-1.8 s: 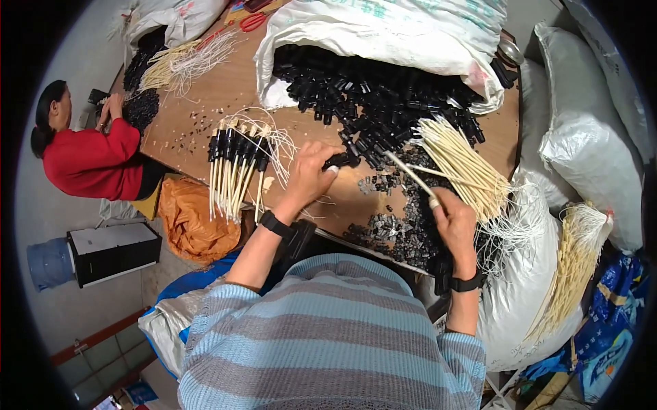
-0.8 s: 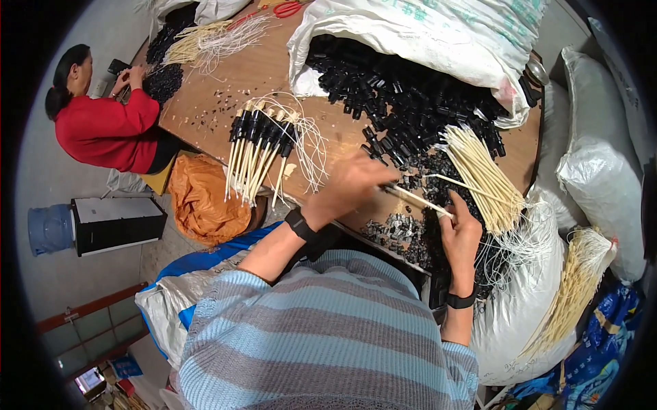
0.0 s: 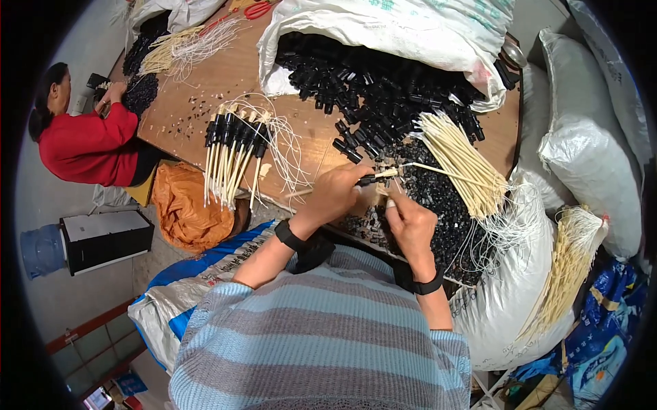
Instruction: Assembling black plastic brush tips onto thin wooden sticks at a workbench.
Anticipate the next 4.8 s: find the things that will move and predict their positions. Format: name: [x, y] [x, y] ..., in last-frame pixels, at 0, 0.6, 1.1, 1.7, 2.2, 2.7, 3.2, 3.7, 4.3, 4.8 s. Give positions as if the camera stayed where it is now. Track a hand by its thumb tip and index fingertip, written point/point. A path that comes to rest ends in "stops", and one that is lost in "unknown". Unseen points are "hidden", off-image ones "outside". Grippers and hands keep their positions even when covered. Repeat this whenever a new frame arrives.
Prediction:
thin cream stick with string: [343, 184] [343, 191] [354, 197] [366, 203] [377, 200] [376, 188] [379, 185] [374, 190] [319, 172] [260, 170]
black plastic tube tip: [364, 180] [371, 195] [377, 200] [384, 205] [383, 199] [381, 191] [389, 199] [394, 192] [348, 166] [276, 149]
left hand: [356, 188]/[369, 174] [363, 197]/[379, 188] [360, 203]/[367, 201] [346, 172]/[350, 162] [387, 203]/[402, 201] [375, 192]/[382, 188] [378, 203]/[406, 176] [382, 198]/[400, 184] [336, 172]/[344, 158] [342, 155]/[353, 139]
right hand: [389, 203]/[389, 195] [386, 200]/[384, 192] [376, 212]/[372, 204] [396, 204]/[394, 201] [392, 202]/[386, 194] [389, 198]/[389, 193] [398, 204]/[394, 196] [419, 214]/[411, 196] [403, 182]/[406, 174] [454, 183]/[456, 174]

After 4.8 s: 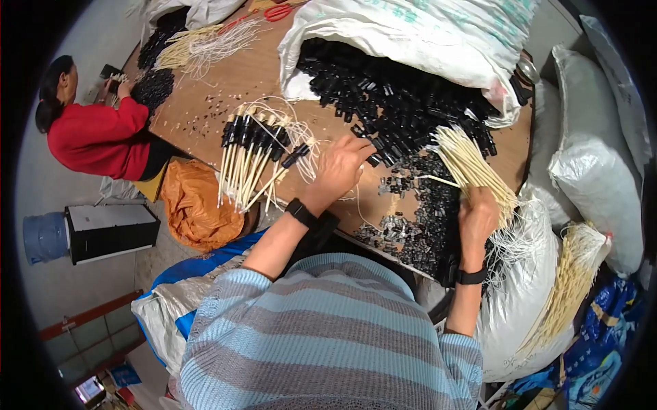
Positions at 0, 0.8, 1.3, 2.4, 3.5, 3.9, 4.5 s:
thin cream stick with string: [459, 186] [400, 215] [343, 177] [369, 204] [376, 204] stops
black plastic tube tip: [371, 157] [382, 195] [357, 166] [388, 208] [394, 208] [398, 210] [397, 203]
left hand: [359, 164]/[372, 149] [376, 189]/[392, 190] [353, 176]/[358, 167] [382, 212]/[396, 199] [388, 201]/[398, 186] [394, 199]/[407, 181] [391, 211]/[409, 197]
right hand: [467, 197]/[469, 188] [403, 227]/[410, 195] [447, 227]/[451, 223] [398, 212]/[398, 203] [405, 206]/[403, 209] [404, 204]/[402, 200] [422, 214]/[417, 199]

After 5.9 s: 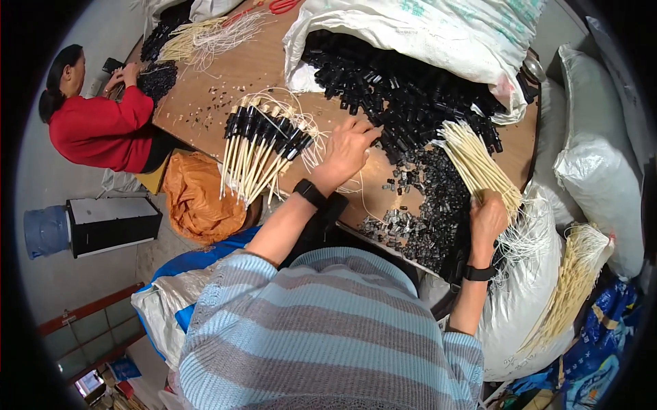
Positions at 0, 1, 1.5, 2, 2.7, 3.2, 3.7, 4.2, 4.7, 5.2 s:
thin cream stick with string: hidden [373, 192] [372, 185] [371, 192] [374, 202] [392, 208] [384, 208] [392, 199] [386, 202] [378, 199]
black plastic tube tip: hidden [394, 200] [382, 184] [390, 198] [390, 207] [402, 210] [399, 211] [401, 207] [404, 203] [406, 198]
left hand: [365, 149]/[377, 133] [390, 196]/[392, 189] [379, 195]/[390, 182] [378, 201]/[397, 190] [384, 209]/[403, 198] [386, 189]/[398, 184] [373, 170]/[384, 159] [407, 195]/[413, 186] [398, 191]/[404, 187] [401, 206]/[418, 192]
right hand: [474, 198]/[478, 196] [425, 203]/[431, 199] [405, 208]/[406, 202] [406, 205]/[405, 200] [401, 209]/[401, 202] [414, 211]/[413, 205] [414, 206]/[410, 207] [412, 198]/[407, 196] [409, 202]/[410, 200] [433, 208]/[430, 193]

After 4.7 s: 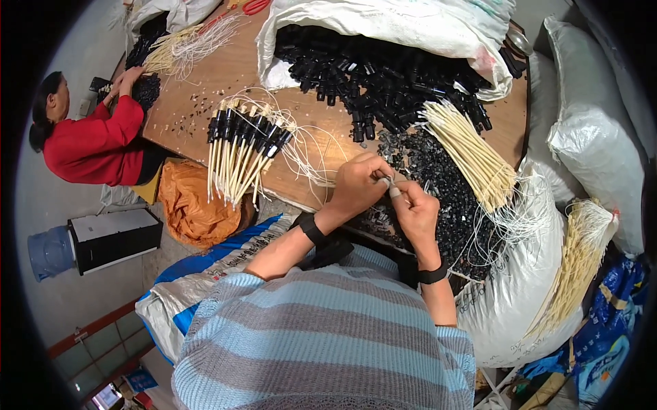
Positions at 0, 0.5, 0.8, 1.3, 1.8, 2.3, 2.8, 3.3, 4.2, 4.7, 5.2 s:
thin cream stick with string: [372, 192] [362, 189] [345, 188] [252, 164] [262, 166] stops
black plastic tube tip: [390, 190] [391, 185] [382, 193] [268, 134] [280, 143] stops
thin cream stick with string: hidden hidden hidden hidden hidden [450, 160] [392, 186] [370, 184] [360, 167] [362, 182] [371, 189]
black plastic tube tip: hidden hidden hidden hidden hidden [364, 145] [368, 173] [374, 183] [365, 167] [373, 182] [380, 189]
left hand: [382, 179]/[387, 174] [385, 194]/[400, 178] [376, 195]/[391, 180] [264, 141]/[264, 126] [328, 138]/[341, 123] [355, 142]/[366, 131] [360, 168]/[376, 163] [376, 181]/[386, 170] [358, 176]/[372, 162] [359, 186]/[378, 173] [369, 188]/[374, 185]
right hand: [394, 189]/[395, 187] [418, 193]/[413, 178] [393, 195]/[397, 188] [374, 162]/[381, 136] [425, 171]/[428, 166] [462, 182]/[467, 179] [401, 196]/[397, 181] [426, 189]/[431, 192] [393, 191]/[392, 180] [388, 190]/[387, 181] [387, 194]/[383, 182]

